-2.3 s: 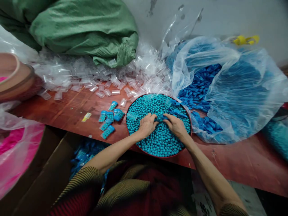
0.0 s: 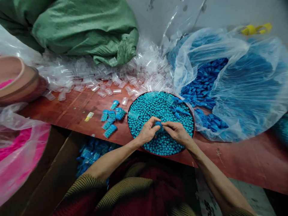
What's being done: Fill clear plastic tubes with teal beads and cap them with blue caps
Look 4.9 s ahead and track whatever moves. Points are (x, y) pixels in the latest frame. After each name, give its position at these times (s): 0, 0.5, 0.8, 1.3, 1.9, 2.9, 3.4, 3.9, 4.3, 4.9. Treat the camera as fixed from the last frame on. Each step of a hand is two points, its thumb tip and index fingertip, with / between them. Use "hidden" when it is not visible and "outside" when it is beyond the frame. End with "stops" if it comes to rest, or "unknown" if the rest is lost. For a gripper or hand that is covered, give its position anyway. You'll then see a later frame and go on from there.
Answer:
clear plastic tube: (157, 128) (158, 125) (159, 126) (159, 131) (108, 123) (107, 125) stops
blue cap: (159, 124) (160, 121) (160, 121) (159, 125) hidden (112, 122) stops
clear plastic tube: hidden hidden hidden hidden hidden (155, 115) (154, 119) (158, 119) stops
blue cap: hidden hidden hidden hidden (172, 108) (163, 116) (164, 119) (161, 116) stops
left hand: (161, 127)/(161, 122) (161, 126)/(161, 115) (162, 127)/(162, 117) (160, 127)/(161, 122) (121, 113)/(121, 109) (156, 116)/(157, 113) (158, 119)/(158, 116) (161, 121)/(161, 112) (160, 121)/(160, 115) (160, 122)/(160, 112)
right hand: (164, 127)/(159, 127) (163, 124)/(161, 117) (154, 134)/(159, 116) (153, 134)/(158, 119) (171, 110)/(174, 108) (166, 119)/(161, 113) (165, 119)/(163, 117) (165, 119)/(161, 117) (164, 123)/(158, 119) (158, 127)/(158, 115)

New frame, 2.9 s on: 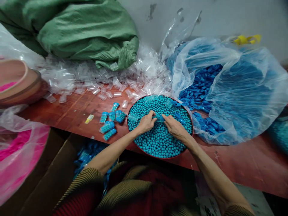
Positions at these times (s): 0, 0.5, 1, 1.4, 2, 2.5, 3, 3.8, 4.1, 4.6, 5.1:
clear plastic tube: (154, 118) (153, 122) (156, 122) (156, 124) (157, 123) (157, 129) (124, 117) stops
blue cap: (162, 119) (163, 121) (159, 119) (157, 121) (158, 120) (157, 123) (128, 116) (124, 122) stops
blue cap: hidden hidden hidden hidden hidden hidden hidden hidden (171, 113) (166, 115) (160, 118)
left hand: (155, 118)/(156, 116) (157, 122)/(157, 119) (160, 123)/(160, 115) (159, 123)/(159, 118) (159, 125)/(158, 114) (160, 126)/(159, 123) (127, 119)/(127, 113) (159, 118)/(158, 116) (157, 115)/(158, 113) (157, 116)/(158, 116) (160, 123)/(161, 114)
right hand: (164, 121)/(160, 116) (164, 122)/(162, 120) (163, 121)/(159, 120) (162, 125)/(157, 121) (157, 129)/(157, 118) (151, 135)/(157, 119) (166, 120)/(167, 113) (169, 119)/(167, 116) (171, 116)/(169, 110) (167, 117)/(162, 115) (163, 120)/(160, 120)

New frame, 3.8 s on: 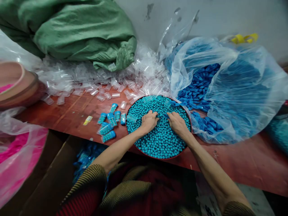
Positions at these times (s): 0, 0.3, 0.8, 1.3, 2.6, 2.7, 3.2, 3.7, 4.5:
clear plastic tube: (157, 116) (155, 114) (153, 117) (156, 121) (156, 122) (156, 122) (157, 124) (158, 130) (151, 132)
blue cap: hidden (170, 113) (165, 115) (159, 118) (157, 120) (157, 120) (158, 120) (157, 124) (149, 126)
left hand: (159, 119)/(158, 116) (156, 115)/(157, 113) (156, 117)/(157, 116) (159, 123)/(160, 114) (158, 125)/(159, 114) (159, 125)/(160, 113) (160, 125)/(160, 113) (162, 126)/(160, 123) (152, 125)/(152, 126)
right hand: (169, 119)/(166, 116) (170, 116)/(168, 110) (166, 117)/(161, 115) (162, 120)/(159, 120) (163, 120)/(167, 110) (162, 119)/(168, 109) (152, 133)/(157, 113) (152, 136)/(155, 115) (145, 138)/(148, 119)

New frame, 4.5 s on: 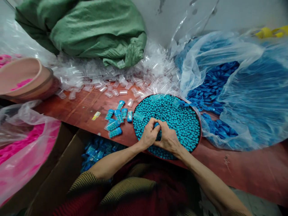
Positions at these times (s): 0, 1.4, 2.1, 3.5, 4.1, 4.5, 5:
clear plastic tube: (158, 131) (89, 128) stops
blue cap: (157, 125) (89, 132) stops
clear plastic tube: hidden hidden hidden (158, 115) (162, 121) (163, 125) (160, 124)
left hand: (160, 125)/(160, 125) (151, 101)/(151, 97) (160, 93)/(160, 85) (157, 119)/(158, 110) (159, 120)/(163, 114) (164, 130)/(166, 119) (159, 127)/(162, 122)
right hand: (151, 137)/(155, 118) (171, 106)/(173, 101) (170, 94)/(169, 86) (164, 118)/(164, 113) (165, 124)/(164, 121) (166, 127)/(163, 123) (173, 116)/(172, 112)

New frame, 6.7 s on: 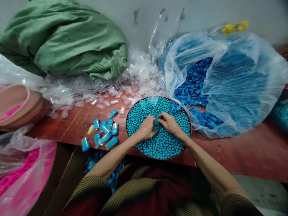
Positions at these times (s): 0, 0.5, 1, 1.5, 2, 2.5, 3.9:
left hand: (156, 132)/(156, 121) (154, 132)/(156, 120) (149, 132)/(150, 121) (148, 134)/(150, 121) (150, 131)/(152, 116) (138, 136)/(140, 122) (160, 129)/(154, 114)
right hand: (158, 120)/(158, 119) (157, 122)/(155, 121) (142, 105)/(139, 103) (151, 118)/(146, 117) (154, 119)/(150, 112) (153, 147)/(150, 145) (160, 108)/(156, 110)

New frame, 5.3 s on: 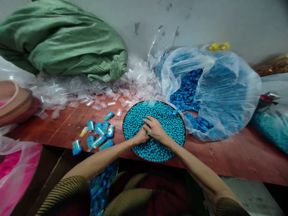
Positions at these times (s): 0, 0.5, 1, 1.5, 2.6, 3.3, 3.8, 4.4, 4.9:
blue cap: hidden (167, 112) (167, 121) (165, 126) (158, 130) (156, 128) (155, 132) (156, 132) (153, 132)
left hand: (154, 137)/(154, 125) (151, 136)/(150, 129) (152, 137)/(152, 133) (150, 133)/(148, 129) (151, 135)/(150, 130) (154, 134)/(154, 127) (154, 136)/(157, 128) stops
right hand: (144, 125)/(142, 120) (167, 114)/(168, 109) (167, 124)/(166, 120) (173, 129)/(163, 127) (160, 133)/(157, 129) (158, 128)/(157, 130) (157, 132)/(161, 134) (157, 133)/(158, 133) (155, 134)/(155, 135)

